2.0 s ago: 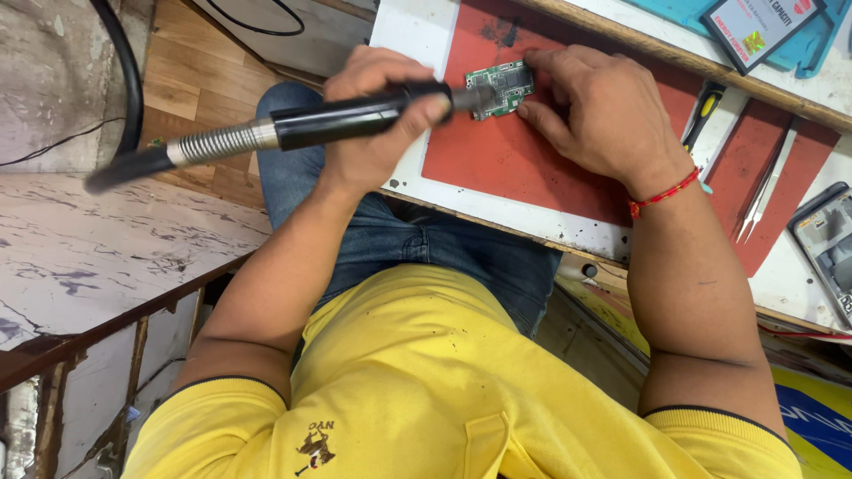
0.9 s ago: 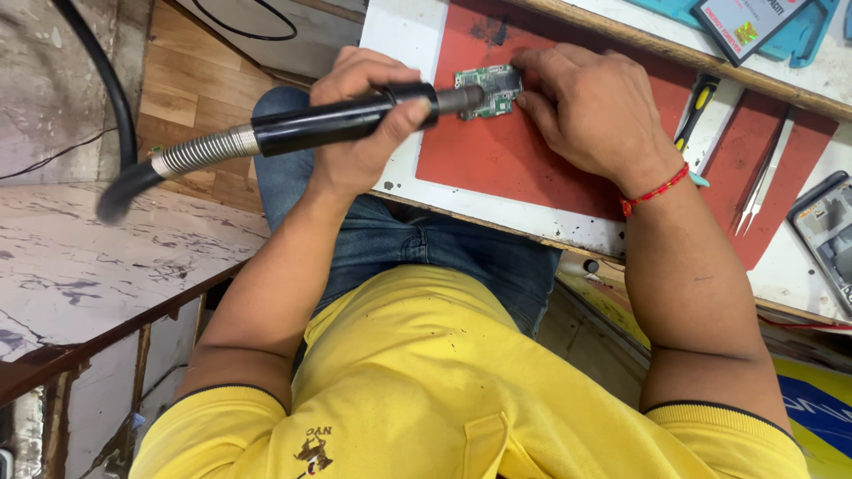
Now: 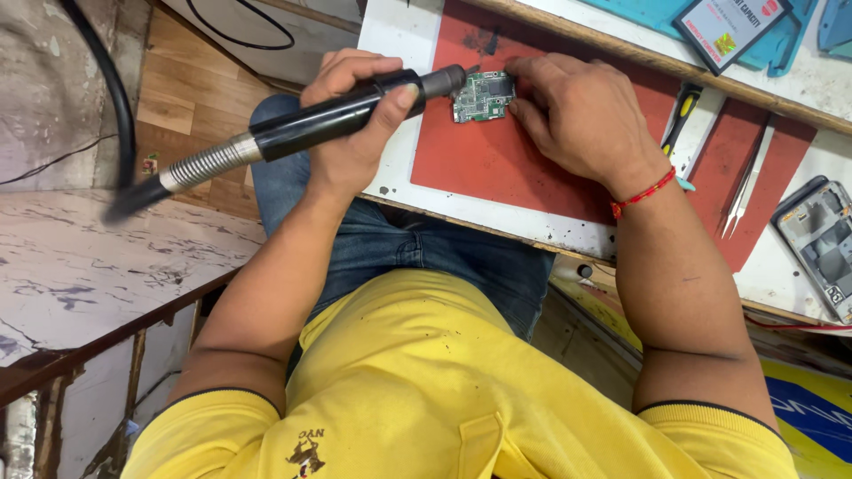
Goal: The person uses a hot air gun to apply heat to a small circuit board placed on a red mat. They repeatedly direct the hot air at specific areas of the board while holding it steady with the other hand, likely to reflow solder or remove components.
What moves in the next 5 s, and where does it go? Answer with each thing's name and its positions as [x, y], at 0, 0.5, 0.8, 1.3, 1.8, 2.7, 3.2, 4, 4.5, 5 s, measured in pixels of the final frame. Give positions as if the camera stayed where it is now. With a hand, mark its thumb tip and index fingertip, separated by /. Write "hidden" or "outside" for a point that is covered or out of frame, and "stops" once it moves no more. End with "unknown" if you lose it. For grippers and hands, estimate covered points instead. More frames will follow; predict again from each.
black hot air gun: [333, 117] [341, 123] [346, 134] [355, 144] [357, 145] [350, 147] [346, 142] [334, 125] [354, 137] [349, 141]
small green circuit board: [483, 96] [479, 103] [479, 102] [477, 103] [478, 102] [493, 100] [491, 99] [489, 98] [502, 100] [502, 106]
left hand: [412, 94]/[395, 73] [428, 106]/[406, 79] [438, 134]/[420, 105] [447, 143]/[427, 116] [447, 145]/[427, 116] [438, 145]/[420, 116] [432, 140]/[417, 113] [409, 99]/[393, 81] [435, 130]/[422, 105] [433, 129]/[412, 106]
right hand: [516, 105]/[516, 70] [513, 112]/[509, 76] [513, 112]/[512, 76] [512, 112]/[511, 80] [513, 113]/[512, 79] [514, 126]/[516, 75] [510, 127]/[507, 74] [509, 125]/[509, 75] [521, 131]/[524, 81] [522, 135]/[525, 91]

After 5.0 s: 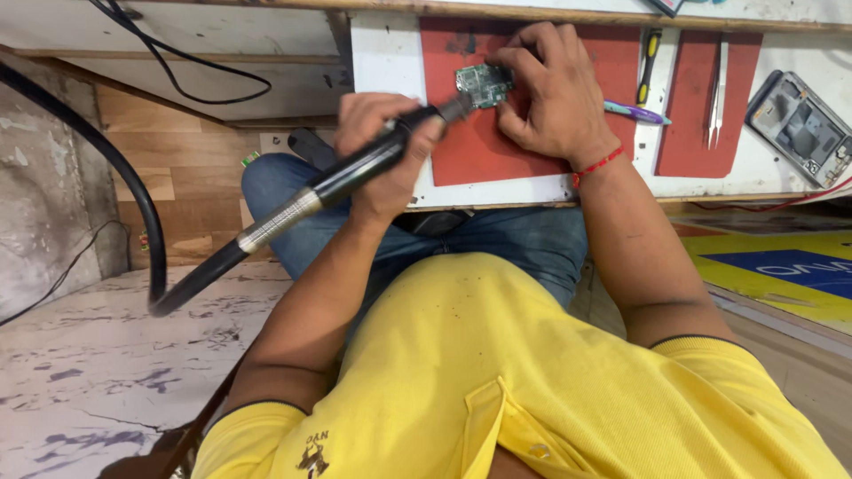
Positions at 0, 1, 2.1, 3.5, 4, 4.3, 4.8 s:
black hot air gun: [370, 160] [359, 153] [375, 154] [384, 141] [382, 133] [378, 144] [379, 148]
left hand: [441, 128]/[414, 113] [423, 115]/[403, 102] [446, 125]/[422, 108] [447, 127]/[422, 101] [445, 115]/[419, 93] [443, 127]/[424, 106] [445, 129]/[425, 108]
right hand: [507, 105]/[501, 66] [499, 105]/[493, 55] [510, 95]/[498, 61] [500, 92]/[487, 56] [499, 87]/[487, 48] [500, 90]/[488, 53] [501, 94]/[489, 59]

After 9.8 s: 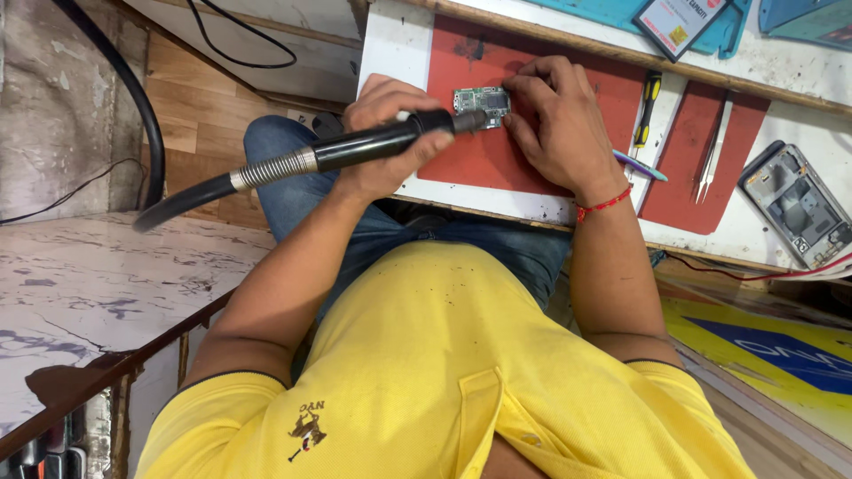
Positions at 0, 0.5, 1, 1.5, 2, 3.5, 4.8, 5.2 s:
black hot air gun: [377, 142] [366, 132] [370, 128] [378, 116] [392, 115] [373, 127] [381, 144] [369, 128]
small green circuit board: [481, 106] [481, 106] [492, 100] [490, 93] [491, 89] [494, 103] [495, 98] [495, 95]
left hand: [448, 134]/[432, 108] [440, 123]/[421, 98] [445, 116]/[424, 94] [441, 105]/[425, 85] [452, 116]/[436, 93] [450, 126]/[434, 108] [451, 133]/[434, 112] [444, 114]/[422, 94]
right hand: [510, 120]/[510, 84] [508, 119]/[509, 85] [520, 111]/[514, 70] [522, 103]/[509, 64] [520, 101]/[512, 65] [528, 117]/[525, 86] [523, 112]/[518, 73] [522, 108]/[519, 73]

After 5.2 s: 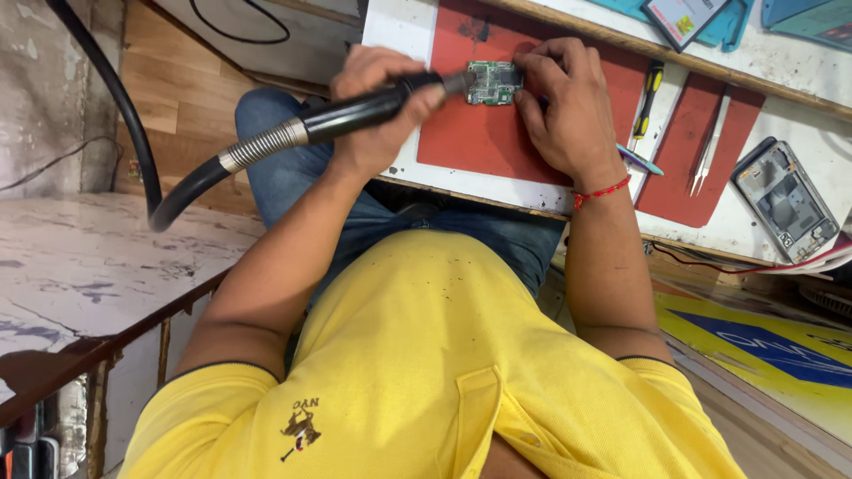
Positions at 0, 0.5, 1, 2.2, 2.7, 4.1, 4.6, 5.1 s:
black hot air gun: [365, 110] [364, 110] [376, 118] [363, 109] [366, 109] [377, 133] stops
small green circuit board: [494, 82] [497, 86] [487, 106] [498, 73] [494, 85] [479, 102] stops
left hand: [443, 99]/[421, 78] [441, 98]/[419, 75] [455, 110]/[431, 82] [445, 97]/[420, 75] [448, 102]/[425, 75] [455, 134]/[437, 104] [449, 128]/[431, 110] [451, 132]/[433, 112]
right hand: [521, 97]/[520, 60] [525, 97]/[525, 65] [514, 113]/[512, 80] [522, 94]/[531, 63] [525, 95]/[523, 61] [508, 118]/[511, 88] stops

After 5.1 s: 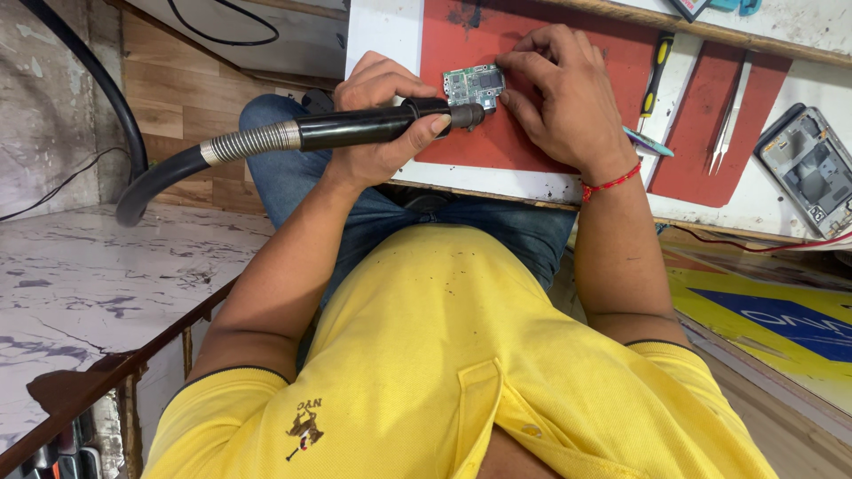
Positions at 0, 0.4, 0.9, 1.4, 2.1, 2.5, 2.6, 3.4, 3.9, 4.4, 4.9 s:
black hot air gun: [366, 125] [366, 123] [368, 128] [368, 128] [355, 116] [369, 119] [371, 120] [360, 110] [358, 108] [365, 115] [378, 119]
small green circuit board: [474, 87] [475, 86] [474, 85] [474, 85] [495, 72] [497, 71] [496, 72] [490, 82] [488, 75] [485, 74] [481, 77]
left hand: [445, 123]/[427, 102] [445, 119]/[428, 97] [448, 119]/[428, 90] [448, 118]/[428, 92] [430, 95]/[411, 77] [443, 102]/[421, 77] [448, 109]/[426, 83] [439, 102]/[418, 77] [441, 99]/[418, 72] [445, 103]/[425, 74] [450, 116]/[431, 87]
right hand: [506, 97]/[506, 66] [507, 98]/[506, 66] [506, 98]/[508, 66] [507, 99]/[507, 65] [526, 79]/[519, 46] [508, 100]/[510, 47] [510, 103]/[509, 49] [515, 106]/[503, 60] [511, 99]/[512, 45] [514, 92]/[510, 44] [516, 91]/[507, 53]

